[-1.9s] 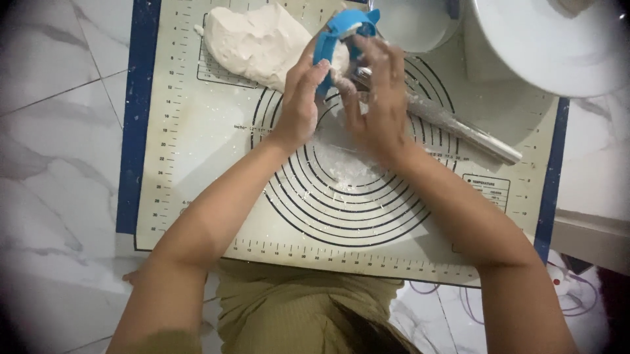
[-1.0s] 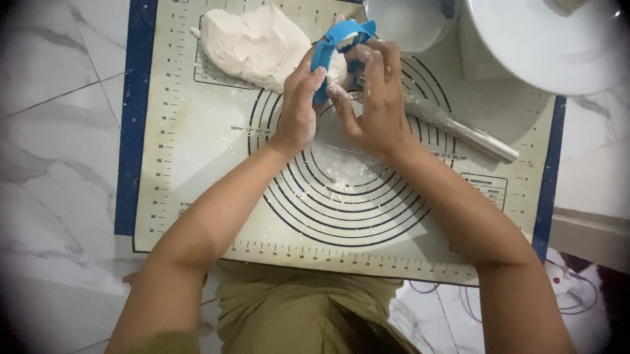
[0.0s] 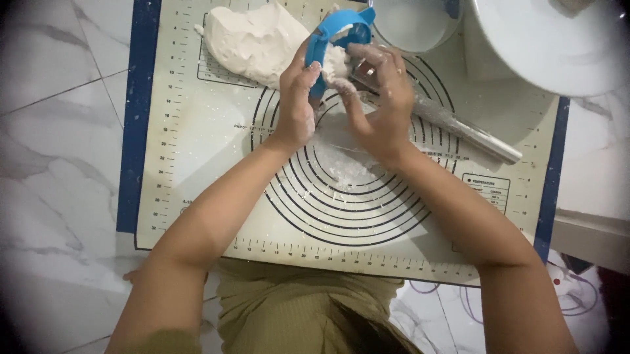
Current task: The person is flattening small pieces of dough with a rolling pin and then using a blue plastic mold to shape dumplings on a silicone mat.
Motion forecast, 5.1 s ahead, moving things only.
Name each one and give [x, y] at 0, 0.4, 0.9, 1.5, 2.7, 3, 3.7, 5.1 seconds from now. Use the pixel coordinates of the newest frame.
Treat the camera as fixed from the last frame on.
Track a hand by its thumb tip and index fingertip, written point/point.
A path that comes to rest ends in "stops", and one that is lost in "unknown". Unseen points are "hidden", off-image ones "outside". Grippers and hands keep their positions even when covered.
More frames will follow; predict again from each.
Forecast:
blue plastic dumpling mold: [337, 41] [339, 44] [337, 43] [333, 39] [337, 47] [338, 47] [339, 48] [302, 38]
crimped white dumpling: [336, 63] [336, 66] [336, 64] [333, 61] [339, 71] [340, 72] [344, 76] [364, 69]
left hand: [317, 65]/[335, 33] [320, 65]/[338, 26] [326, 68]/[342, 35] [319, 66]/[330, 29] [325, 70]/[342, 27] [327, 73]/[344, 22] [328, 72]/[351, 37] [318, 41]/[299, 8]
right hand: [340, 76]/[350, 49] [350, 71]/[351, 61] [346, 75]/[346, 61] [353, 69]/[354, 49] [327, 91]/[344, 56] [327, 93]/[344, 62] [323, 93]/[347, 64] [394, 29]/[359, 38]

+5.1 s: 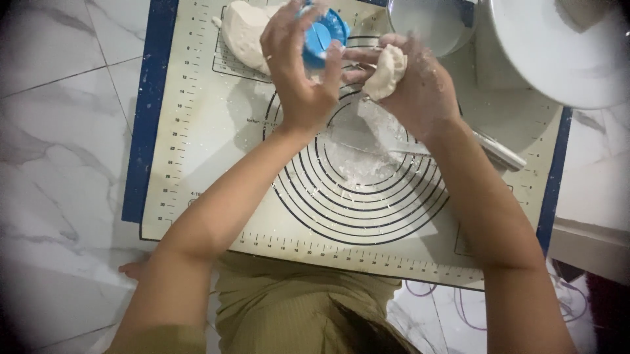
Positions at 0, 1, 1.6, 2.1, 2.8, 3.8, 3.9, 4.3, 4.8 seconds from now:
blue plastic dumpling mold: [323, 37] [315, 31] [315, 31] [315, 31] [319, 34] [335, 50] [336, 50] [333, 39] [324, 49]
crimped white dumpling: [386, 72] [372, 57] [367, 52] [372, 51] [585, 23] [579, 26] stops
white plastic spatula: [402, 148] [402, 148] [402, 148] [402, 148] [402, 148] [382, 146] [379, 146] [382, 143] [388, 62]
left hand: [336, 42]/[321, 8] [377, 71]/[368, 42] [368, 63]/[362, 37] [361, 54]/[356, 24] [332, 32]/[299, 6] [309, 54]/[319, 27] [310, 53]/[321, 28] [337, 34]/[312, 5] [324, 32]/[308, 7]
right hand: [415, 34]/[379, 41] [392, 53]/[389, 47] [393, 49]/[398, 46] [380, 60]/[371, 52] [615, 11]/[623, 6] [377, 150]/[393, 133] [377, 150]/[399, 141] [381, 138]/[386, 136] [374, 82]/[388, 53]

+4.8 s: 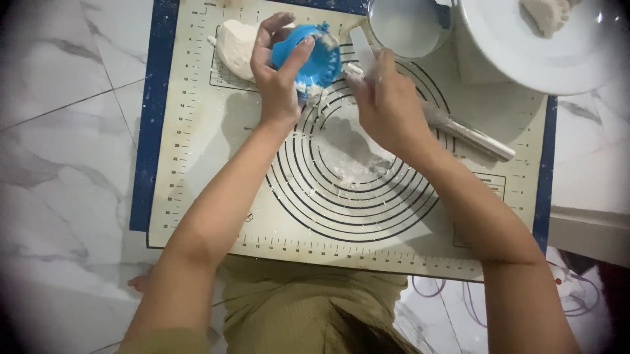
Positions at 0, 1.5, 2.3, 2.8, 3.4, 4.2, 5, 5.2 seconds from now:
blue plastic dumpling mold: [310, 57] [330, 79] [328, 83] [320, 71] [334, 84] [320, 70] stops
white plastic spatula: [370, 65] [358, 77] [358, 75] [354, 78] [361, 76] [346, 85] [353, 74] [352, 74]
left hand: [309, 42]/[292, 20] [314, 59]/[335, 50] [324, 58]/[343, 58] [315, 58]/[333, 47] [326, 65]/[346, 56] [329, 63]/[343, 52] [331, 66]/[343, 54] [319, 58]/[335, 45]
right hand: [360, 85]/[371, 57] [357, 92]/[357, 84] [364, 91]/[365, 85] [362, 89]/[360, 86] [363, 88]/[365, 84] [358, 90]/[357, 88] [369, 85]/[365, 78] [370, 85]/[363, 81]

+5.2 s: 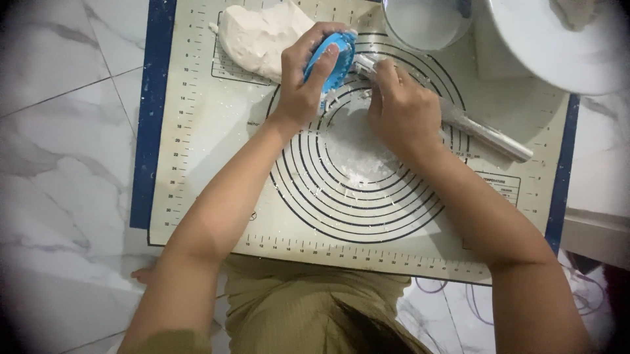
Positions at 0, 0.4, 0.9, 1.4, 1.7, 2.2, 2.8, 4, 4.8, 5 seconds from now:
left hand: [334, 50]/[350, 35] [341, 56]/[358, 44] [339, 55]/[356, 45] [338, 52]/[357, 45] [335, 49]/[353, 43] [349, 65]/[361, 48] [340, 61]/[357, 42] [341, 63]/[356, 43] [328, 71]/[349, 43] [332, 76]/[353, 46]
right hand: [385, 78]/[378, 74] [377, 77]/[377, 72] [376, 77]/[377, 73] [379, 81]/[377, 75] [376, 80]/[373, 77] [375, 98]/[367, 98] [375, 79]/[378, 84] [374, 77]/[379, 80] [373, 90]/[372, 93] [373, 91]/[371, 102]

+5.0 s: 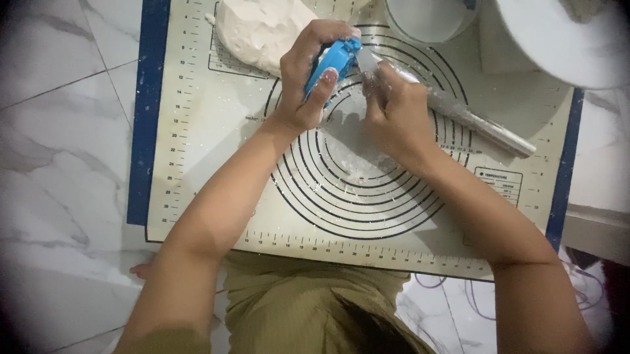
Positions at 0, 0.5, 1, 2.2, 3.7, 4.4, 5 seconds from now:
blue plastic dumpling mold: [334, 64] [332, 61] [331, 60] [335, 70] [335, 69] [328, 56] [323, 52]
white plastic spatula: [369, 64] [367, 64] [359, 73] [366, 65] [348, 95] [336, 111] [358, 78]
left hand: [330, 70]/[353, 38] [326, 65]/[346, 33] [325, 65]/[346, 31] [338, 78]/[355, 40] [331, 74]/[351, 41] [313, 50]/[337, 22] [307, 48]/[323, 7]
right hand: [373, 85]/[371, 97] [367, 86]/[365, 94] [365, 92]/[362, 98] [367, 86]/[367, 96] [347, 95]/[364, 123] [332, 116]/[350, 148] [367, 95]/[357, 106]

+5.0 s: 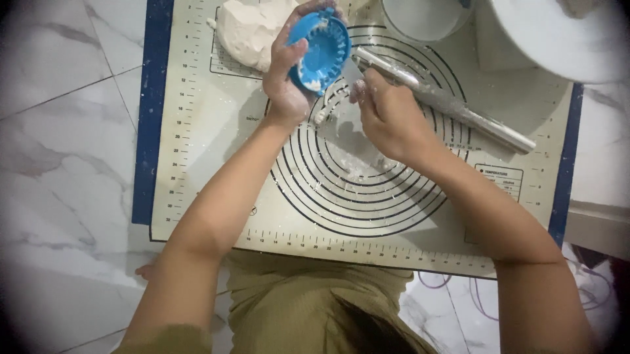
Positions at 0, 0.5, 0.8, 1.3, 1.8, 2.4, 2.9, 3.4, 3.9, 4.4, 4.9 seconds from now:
blue plastic dumpling mold: [321, 51] [333, 68] [331, 64] [333, 58] [335, 59] [334, 63] [322, 60] [321, 54] [326, 63] [328, 69] [319, 57]
white plastic spatula: [356, 77] [346, 96] [336, 103] [366, 111] [373, 123] [371, 132] [363, 130] [369, 100] [374, 108] [376, 119] [376, 108]
left hand: [305, 47]/[320, 7] [339, 83]/[353, 42] [330, 77]/[350, 37] [309, 35]/[331, 13] [315, 51]/[332, 23] [317, 57]/[331, 30] [319, 58]/[325, 18] [296, 30]/[332, 4] [299, 34]/[343, 14] [297, 45]/[344, 27] [302, 46]/[333, 16]
right hand: [366, 93]/[356, 104] [343, 103]/[351, 127] [339, 111]/[350, 134] [341, 105]/[368, 87] [341, 104]/[351, 90] [343, 110]/[344, 97] [333, 111]/[341, 98] [350, 90]/[348, 93] [342, 98]/[347, 103] [339, 105]/[343, 108] [344, 99]/[347, 108]

